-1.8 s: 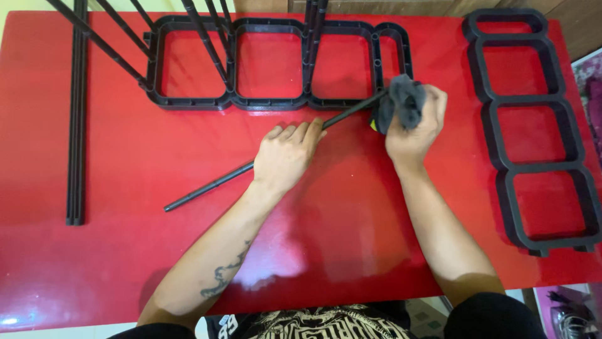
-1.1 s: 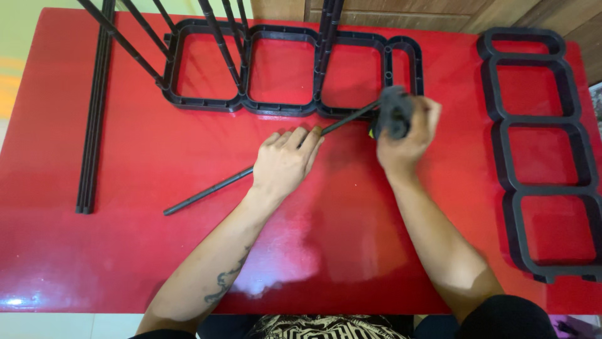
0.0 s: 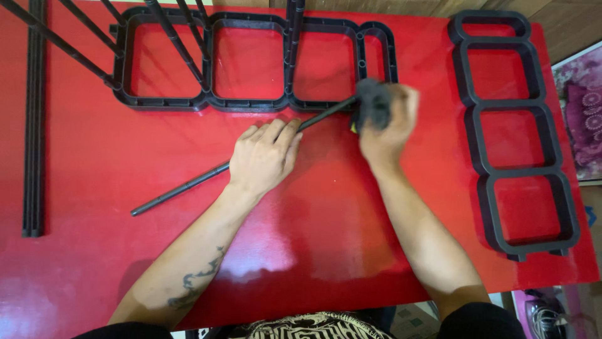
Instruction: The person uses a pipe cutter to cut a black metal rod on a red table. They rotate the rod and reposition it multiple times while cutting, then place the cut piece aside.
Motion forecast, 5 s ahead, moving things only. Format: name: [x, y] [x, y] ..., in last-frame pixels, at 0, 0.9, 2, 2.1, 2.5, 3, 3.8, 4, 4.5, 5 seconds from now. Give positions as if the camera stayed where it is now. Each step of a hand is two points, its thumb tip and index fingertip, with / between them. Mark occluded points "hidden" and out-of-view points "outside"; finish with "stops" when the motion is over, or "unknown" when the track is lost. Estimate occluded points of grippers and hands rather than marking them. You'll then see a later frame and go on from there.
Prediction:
black rod: [260, 151] [255, 150] [245, 149] [243, 148] [248, 149] [252, 150] [261, 143] [264, 145] [262, 143] [258, 149]
grey and yellow cloth: [372, 105] [350, 118] [350, 114] [369, 104] [327, 132] [333, 130] [353, 118] [338, 125] [338, 121] [329, 126]
left hand: [299, 136]/[296, 120] [299, 136]/[295, 121] [287, 138]/[297, 121] [288, 139]/[297, 121] [290, 136]/[297, 123] [294, 138]/[298, 121] [286, 144]/[301, 121] [289, 140]/[299, 120] [286, 144]/[297, 119] [285, 139]/[294, 120]
right hand: [374, 106]/[381, 86] [344, 119]/[350, 101] [350, 110]/[355, 96] [367, 103]/[375, 87] [325, 132]/[328, 117] [330, 132]/[334, 114] [351, 114]/[356, 96] [334, 127]/[339, 107] [333, 122]/[338, 101] [327, 124]/[330, 108]

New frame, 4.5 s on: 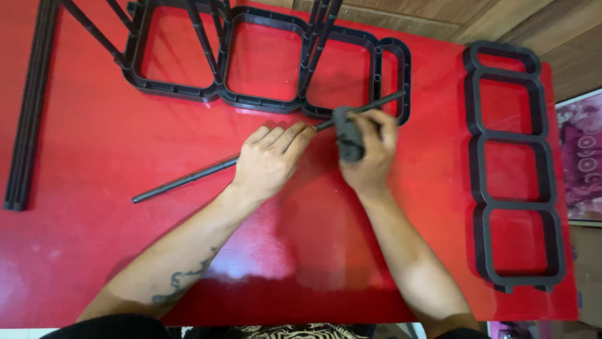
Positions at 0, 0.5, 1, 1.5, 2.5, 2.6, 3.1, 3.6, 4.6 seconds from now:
black rod: [269, 147] [263, 152] [262, 152] [268, 148] [262, 148] [261, 148] [258, 151] [275, 139] [273, 145]
grey and yellow cloth: [348, 135] [340, 139] [335, 145] [346, 138] [376, 126] [363, 133] [356, 134] [374, 123] [342, 138]
left hand: [293, 151]/[309, 127] [292, 145]/[305, 128] [306, 142]/[304, 131] [310, 138]/[306, 129] [307, 138]/[306, 123] [307, 139]/[306, 123] [299, 136]/[304, 124] [290, 142]/[311, 115] [303, 135]/[311, 122]
right hand: [343, 135]/[352, 115] [337, 137]/[343, 120] [333, 147]/[335, 128] [343, 136]/[350, 120] [372, 123]/[384, 108] [360, 133]/[370, 115] [353, 134]/[361, 116] [371, 120]/[388, 111] [338, 131]/[348, 120]

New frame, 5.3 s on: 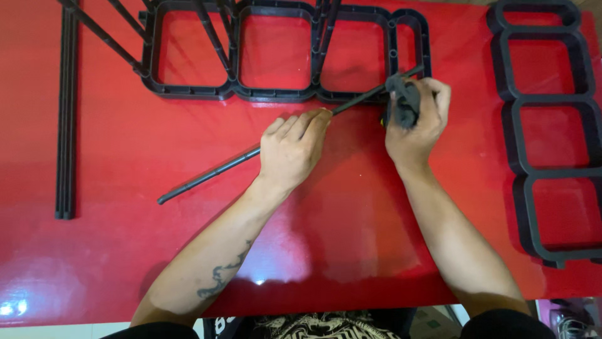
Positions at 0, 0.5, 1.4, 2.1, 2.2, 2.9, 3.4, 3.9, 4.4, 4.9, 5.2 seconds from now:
black rod: [291, 135] [289, 140] [290, 138] [299, 128] [303, 130] stops
grey and yellow cloth: [402, 102] [407, 101] [387, 105] [346, 124] [357, 120] [405, 97] [397, 100] [386, 105] [379, 105] [373, 113] [349, 129]
left hand: [323, 123]/[325, 112] [324, 125]/[321, 116] [321, 126]/[318, 115] [320, 127]/[321, 116] [321, 133]/[326, 111] [321, 139]/[331, 120] [321, 136]/[330, 119] [328, 124]/[320, 123] [317, 129]/[321, 117] stops
right hand: [397, 90]/[407, 82] [405, 93]/[415, 77] [377, 98]/[390, 80] [348, 123]/[349, 104] [360, 113]/[361, 95] [404, 93]/[410, 66] [396, 98]/[399, 70] [383, 101]/[387, 75] [381, 102]/[380, 76] [369, 98]/[370, 86] [345, 122]/[345, 105]

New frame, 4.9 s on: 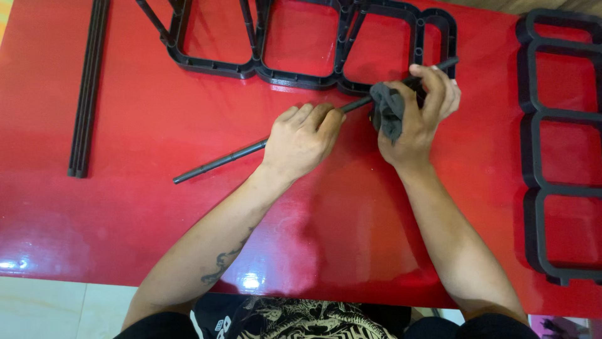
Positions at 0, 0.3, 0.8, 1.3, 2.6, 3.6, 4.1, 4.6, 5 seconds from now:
black rod: [315, 121] [314, 123] [293, 127] [434, 63] [429, 79] [407, 87] [409, 85] [412, 86] [407, 78]
grey and yellow cloth: [387, 111] [360, 125] [355, 133] [394, 117] [375, 121] [411, 100] [414, 99] [425, 95] [372, 120]
left hand: [334, 119]/[335, 115] [332, 121]/[334, 115] [335, 132]/[343, 122] [359, 145]/[359, 106] [344, 120]/[335, 116] [332, 121]/[349, 99] [337, 119]/[331, 112] [341, 119]/[329, 121] [339, 117]/[324, 121]
right hand: [384, 96]/[388, 84] [357, 118]/[359, 101] [363, 137]/[358, 106] [407, 98]/[411, 80] [374, 110]/[379, 92] [407, 94]/[419, 73] [410, 91]/[421, 68] [427, 86]/[437, 63] [374, 114]/[375, 94]

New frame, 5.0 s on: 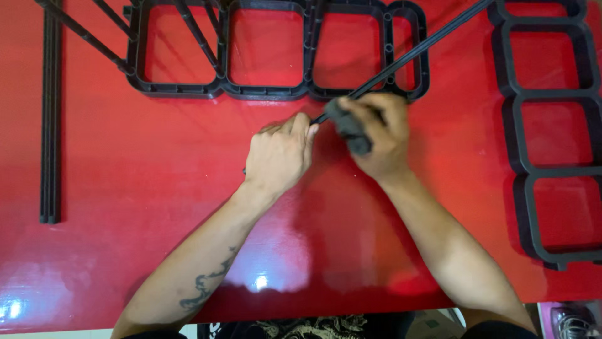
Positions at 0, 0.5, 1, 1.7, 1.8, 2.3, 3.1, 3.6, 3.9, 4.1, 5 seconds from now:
black rod: [378, 79] [398, 74] [381, 89] [385, 92] [384, 88] [367, 94] [365, 96] [368, 98] [365, 92] [361, 99] [360, 92]
grey and yellow cloth: [348, 126] [359, 125] [360, 117] [407, 99] [383, 111] [384, 104] [408, 93] [410, 93] [382, 103] [404, 94] [410, 84]
left hand: [314, 126]/[300, 132] [316, 127]/[302, 135] [319, 138]/[320, 111] [314, 141]/[319, 119] [317, 137]/[318, 114] [309, 135]/[315, 110] [307, 135]/[322, 111] [312, 137]/[315, 117] [310, 133]/[313, 113] [312, 134]/[313, 110] [304, 129]/[301, 117]
right hand: [350, 120]/[347, 99] [360, 117]/[361, 102] [355, 118]/[362, 87] [406, 90]/[421, 66] [380, 109]/[385, 83] [380, 98]/[391, 79] [408, 80]/[421, 60] [407, 85]/[419, 66] [384, 103]/[390, 78] [406, 81]/[420, 62] [414, 75]/[425, 55]

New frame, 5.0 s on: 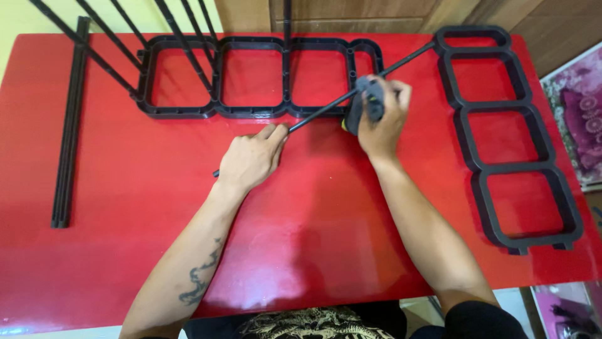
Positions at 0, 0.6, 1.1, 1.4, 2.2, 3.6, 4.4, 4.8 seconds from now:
black rod: [325, 109] [324, 116] [364, 120] [367, 117] [361, 113] [297, 145] [287, 153] [285, 155]
grey and yellow cloth: [365, 103] [382, 99] [396, 103] [434, 93] [442, 87] [408, 107] [362, 116] [346, 123]
left hand: [283, 141]/[280, 132] [291, 139]/[281, 140] [319, 143]/[323, 134] [312, 140]/[326, 124] [294, 142]/[306, 123] [299, 151]/[314, 127] [305, 145]/[305, 135] [302, 146]/[300, 138]
right hand: [367, 95]/[373, 80] [386, 88]/[397, 76] [431, 98]/[431, 91] [468, 79]/[453, 76] [486, 69]/[469, 64] [410, 99]/[433, 85] [366, 116]/[374, 98] [351, 125]/[354, 106]

